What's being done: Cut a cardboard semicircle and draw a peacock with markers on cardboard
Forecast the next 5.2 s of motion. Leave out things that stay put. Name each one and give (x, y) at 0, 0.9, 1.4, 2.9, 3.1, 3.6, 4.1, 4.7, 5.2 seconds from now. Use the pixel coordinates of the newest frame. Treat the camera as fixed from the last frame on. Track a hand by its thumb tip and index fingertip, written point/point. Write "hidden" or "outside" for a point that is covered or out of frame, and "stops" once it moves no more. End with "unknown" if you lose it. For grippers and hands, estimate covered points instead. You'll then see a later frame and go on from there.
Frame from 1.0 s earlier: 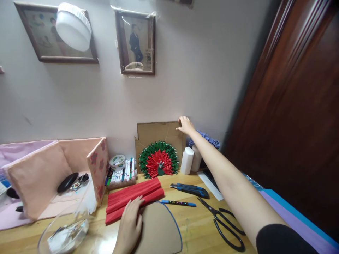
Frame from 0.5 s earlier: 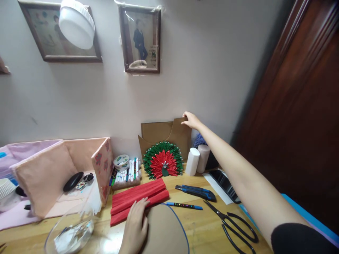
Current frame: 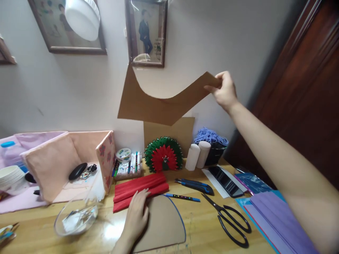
cardboard sheet with arch cutout: (162, 111) (171, 182) (180, 218) hidden (158, 225) (158, 225) (158, 225) (153, 204) (151, 202)
blue and black marker: (183, 197) (183, 197) hidden (200, 198) (188, 228) outside outside outside (200, 246)
cardboard semicircle with blue outline: (160, 223) (160, 223) (160, 223) (160, 223) (160, 223) (160, 223) (160, 223) (153, 231) (137, 229)
left hand: (143, 206)/(150, 193) (141, 201)/(142, 188) (113, 210)/(129, 218) unknown
right hand: (204, 86)/(213, 79) (261, 173)/(284, 164) outside (214, 210)/(210, 207) (206, 233)/(201, 230) outside (261, 253)/(247, 252) outside (189, 253)/(182, 243)

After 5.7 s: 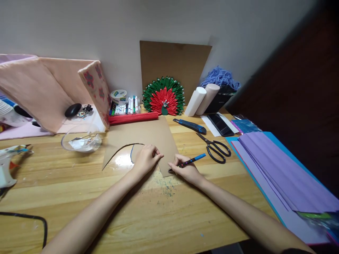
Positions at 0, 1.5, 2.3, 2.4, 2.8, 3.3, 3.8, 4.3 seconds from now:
right hand: (169, 165)/(177, 169) (173, 167)/(181, 171) (175, 166)/(183, 170) (175, 165)/(184, 169) (176, 163)/(184, 167) (173, 161)/(180, 165) (170, 164)/(177, 166) (171, 160)/(179, 167)

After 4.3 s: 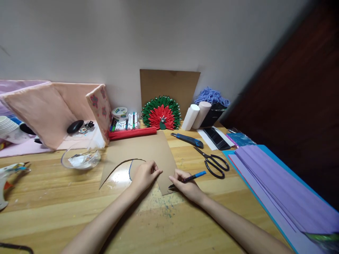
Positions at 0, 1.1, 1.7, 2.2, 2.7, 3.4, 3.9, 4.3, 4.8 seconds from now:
right hand: (170, 177)/(178, 184) (169, 179)/(177, 186) (173, 172)/(180, 180) (177, 169)/(182, 178) (176, 169)/(182, 177) (177, 168)/(183, 177) (173, 173)/(179, 177) (171, 177)/(178, 183) (171, 177)/(178, 182)

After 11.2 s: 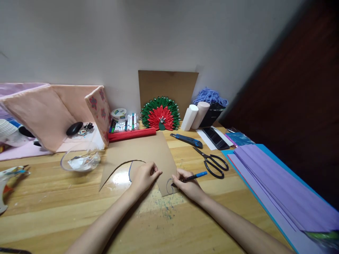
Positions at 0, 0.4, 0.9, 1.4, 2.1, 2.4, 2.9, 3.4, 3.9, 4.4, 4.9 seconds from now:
blue and black marker: (190, 178) (189, 178) (190, 178) (190, 178) (191, 176) (192, 175) (190, 187) (188, 180) (187, 182) (189, 180) (191, 179)
right hand: (173, 176)/(180, 183) (172, 177)/(180, 183) (173, 176)/(180, 183) (173, 176)/(180, 183) (175, 174)/(182, 181) (176, 173)/(183, 180) (171, 180)/(173, 179) (169, 180)/(177, 185) (168, 182)/(176, 186) (171, 176)/(178, 183) (174, 173)/(182, 180)

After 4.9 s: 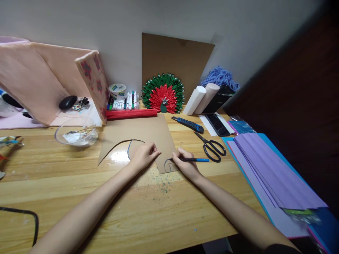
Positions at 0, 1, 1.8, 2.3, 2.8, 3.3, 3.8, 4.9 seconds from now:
right hand: (173, 154)/(180, 160) (174, 153)/(180, 159) (170, 155)/(172, 156) (173, 153)/(179, 160) (175, 154)/(182, 161) (176, 156)/(183, 161) (174, 155)/(181, 162) (172, 157)/(180, 164)

